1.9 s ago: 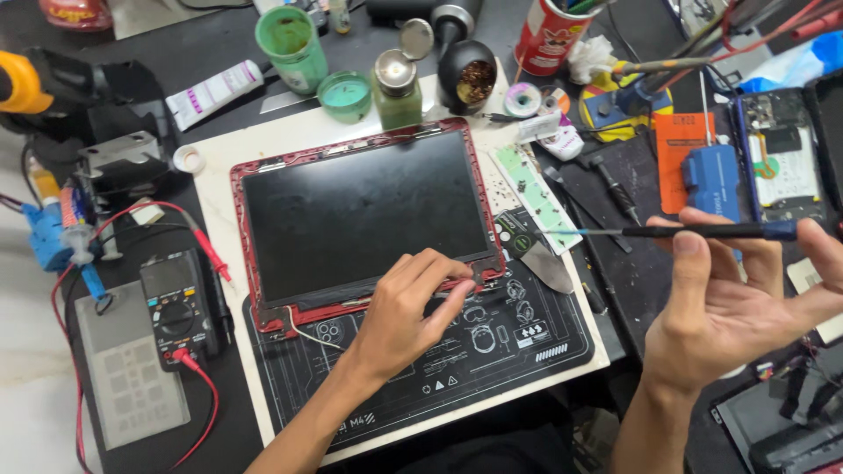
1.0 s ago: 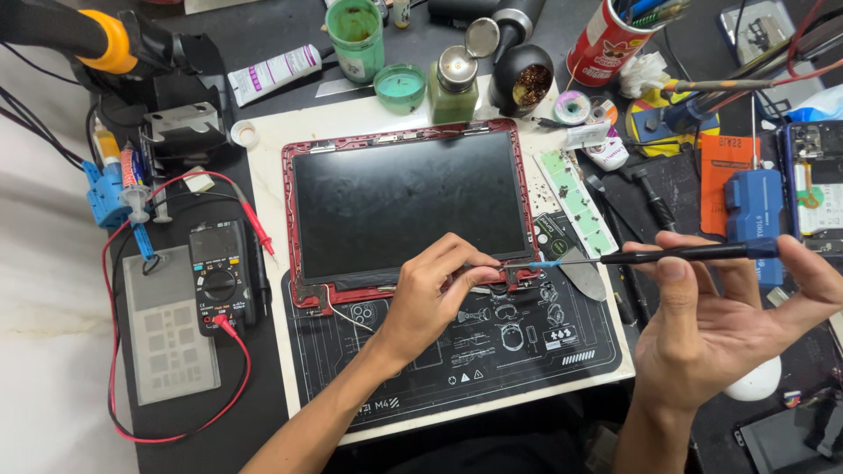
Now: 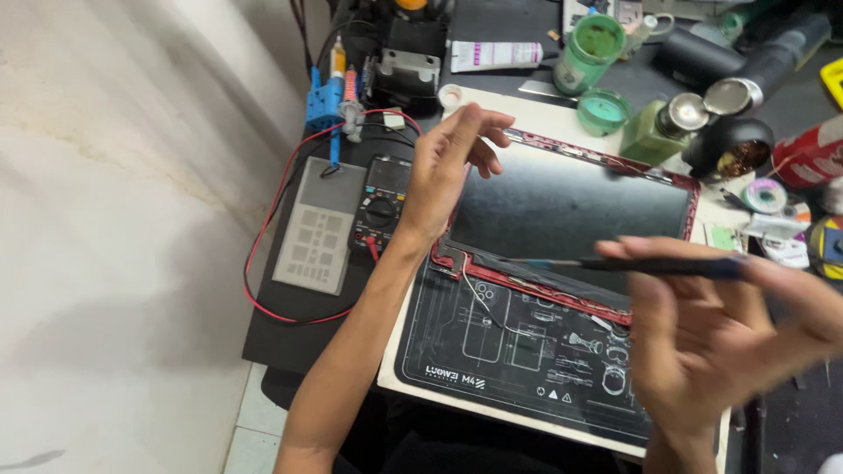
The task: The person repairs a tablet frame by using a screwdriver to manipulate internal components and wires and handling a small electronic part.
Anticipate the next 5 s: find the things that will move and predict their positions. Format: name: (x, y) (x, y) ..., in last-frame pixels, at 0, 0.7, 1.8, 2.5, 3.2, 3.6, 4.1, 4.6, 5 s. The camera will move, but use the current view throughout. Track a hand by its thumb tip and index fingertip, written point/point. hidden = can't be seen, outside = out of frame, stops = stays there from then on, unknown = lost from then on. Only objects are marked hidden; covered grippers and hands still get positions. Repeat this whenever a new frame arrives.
black precision screwdriver with blue cap: (626, 265) (470, 195) (470, 196) (454, 199) (446, 197) (648, 179) outside outside outside
left hand: (471, 113)/(512, 125) (413, 92)/(468, 108) (422, 94)/(477, 117) (428, 96)/(480, 119) (444, 93)/(490, 122) (510, 117)/(533, 139) (680, 288)/(679, 274) (745, 327)/(753, 315) (710, 324)/(734, 321)
right hand: (647, 264)/(744, 255) (481, 203)/(507, 162) (462, 203)/(506, 168) (441, 217)/(478, 185) (449, 212)/(469, 186) (636, 212)/(663, 160) outside outside outside

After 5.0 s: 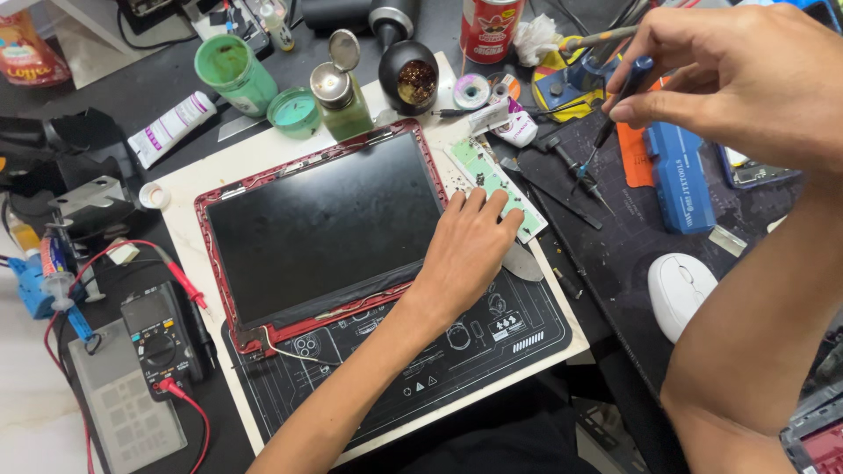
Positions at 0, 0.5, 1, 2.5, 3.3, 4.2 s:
black precision screwdriver with blue cap: (611, 121) (607, 99) (517, 49) (527, 72) (535, 72) (200, 338)
left hand: (493, 236)/(506, 222) (477, 170)/(475, 171) (386, 143)/(399, 158) (376, 141)/(399, 153) (384, 139)/(402, 154) outside
right hand: (620, 109)/(629, 88) (627, 81)/(632, 57) (606, 29)/(562, 26) (596, 30)/(573, 48) (618, 37)/(593, 61) (236, 331)/(207, 302)

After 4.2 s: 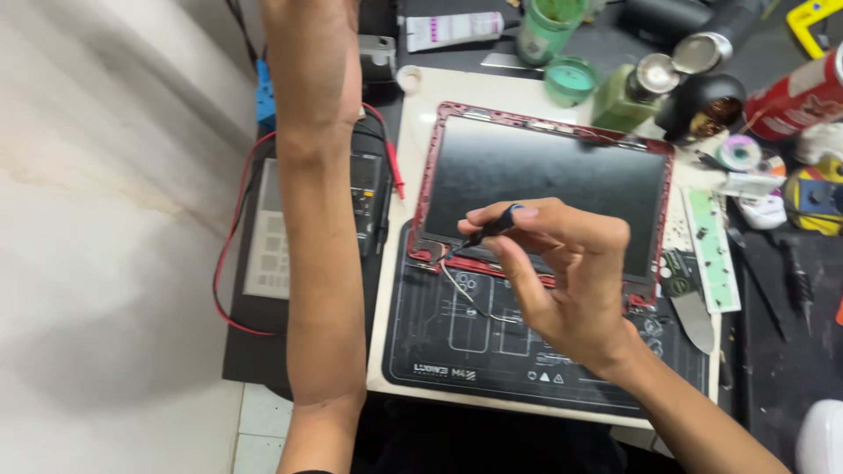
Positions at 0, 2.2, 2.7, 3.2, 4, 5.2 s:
black precision screwdriver with blue cap: (479, 234) (403, 241) (409, 234) (718, 216) (782, 213) (776, 243)
left hand: outside (444, 9)/(447, 8) outside/(447, 14) (651, 12)/(643, 40) (735, 224)/(743, 208) (719, 257)/(717, 228)
right hand: (495, 245)/(532, 210) (403, 248)/(427, 222) (404, 258)/(416, 235) (706, 235)/(723, 196) (774, 228)/(803, 192) (755, 272)/(764, 236)

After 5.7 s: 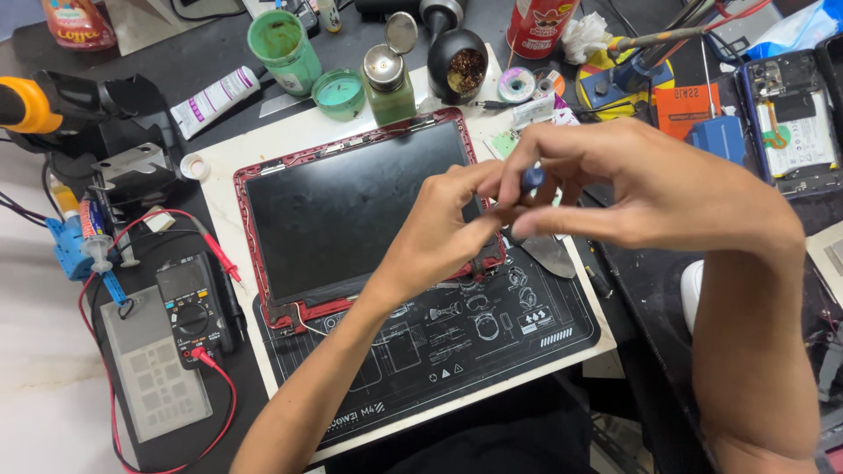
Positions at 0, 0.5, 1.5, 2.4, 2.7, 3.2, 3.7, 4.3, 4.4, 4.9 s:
black precision screwdriver with blue cap: (524, 192) (508, 190) (505, 197) (511, 188) (509, 193) (508, 208) stops
left hand: (516, 212)/(516, 191) (514, 213)/(494, 189) (511, 221)/(507, 185) (504, 224)/(513, 196) (499, 231)/(508, 207) (498, 244)/(507, 225) (497, 244)/(498, 231) stops
right hand: (524, 229)/(504, 192) (514, 221)/(491, 192) (497, 224)/(485, 200) (513, 203)/(496, 178) (511, 211)/(497, 189) (507, 229)/(494, 206) (505, 230)/(496, 208) (498, 231)/(507, 207) stops

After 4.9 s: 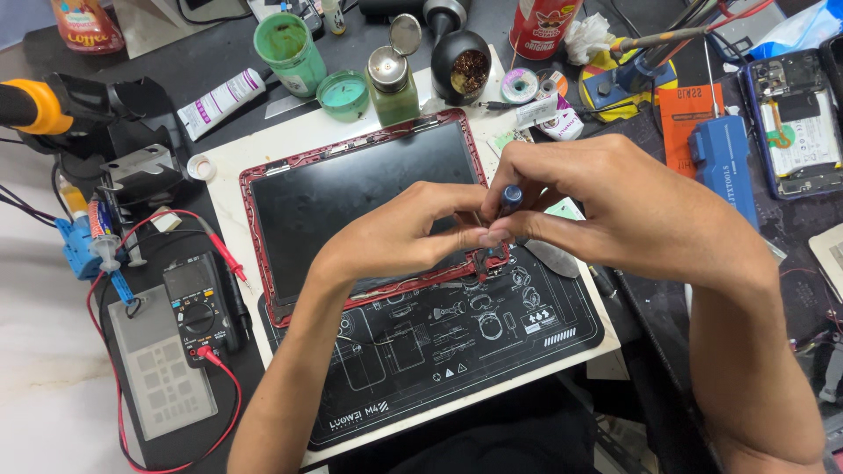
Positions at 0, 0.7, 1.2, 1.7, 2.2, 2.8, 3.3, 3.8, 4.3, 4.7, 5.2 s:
black precision screwdriver with blue cap: (506, 208) (511, 202) (514, 197) (512, 207) (515, 222) (521, 233) (510, 230) (511, 229) (532, 230) (510, 232) (522, 242)
left hand: (496, 241)/(503, 228) (498, 236)/(510, 221) (500, 233)/(512, 219) (493, 238)/(506, 227) (491, 251)/(500, 236) (506, 264)/(508, 234) (482, 248)/(492, 236) (476, 257)/(508, 237) (493, 264)/(503, 247) (472, 251)/(508, 238) (507, 258)/(508, 250)
right hand: (502, 231)/(504, 208) (502, 230)/(506, 203) (501, 229)/(506, 196) (500, 237)/(510, 205) (493, 251)/(513, 216) (501, 266)/(500, 226) (511, 266)/(492, 227) (501, 266)/(514, 226) (504, 261)/(518, 229) (517, 260)/(521, 222) (535, 257)/(520, 231)

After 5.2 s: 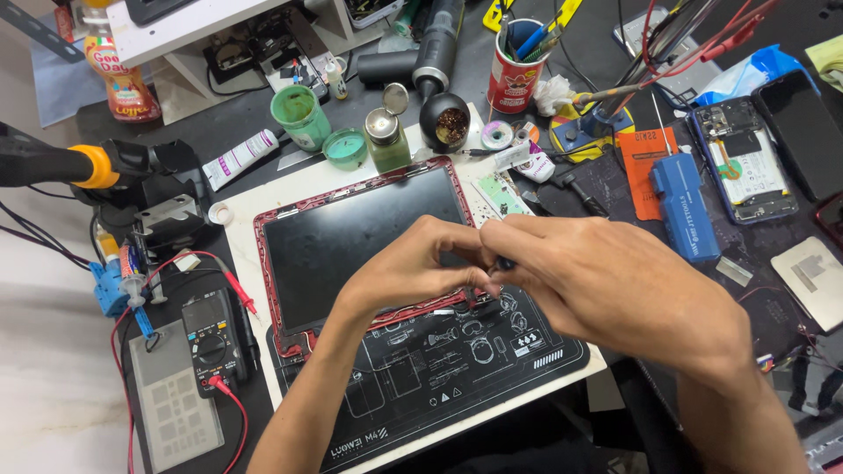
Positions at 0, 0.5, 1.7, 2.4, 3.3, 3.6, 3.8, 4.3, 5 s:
black precision screwdriver with blue cap: (501, 265) (580, 227) (656, 224) (561, 194) (476, 193) (480, 190) (483, 199) (504, 218) (501, 218)
left hand: (493, 282)/(494, 276) (501, 270)/(504, 243) (536, 244)/(544, 238) (422, 255)/(413, 252) (402, 254)/(393, 247) (401, 252)/(396, 250) (409, 256)/(404, 251) (409, 254)/(416, 244) (410, 252)/(419, 247)
right hand: (513, 278)/(499, 255) (593, 247)/(603, 214) (660, 225)/(676, 202) (561, 214)/(569, 187) (503, 184)/(508, 152) (507, 183)/(512, 150) (502, 187)/(513, 160) (515, 228)/(509, 194) (508, 231)/(507, 198)

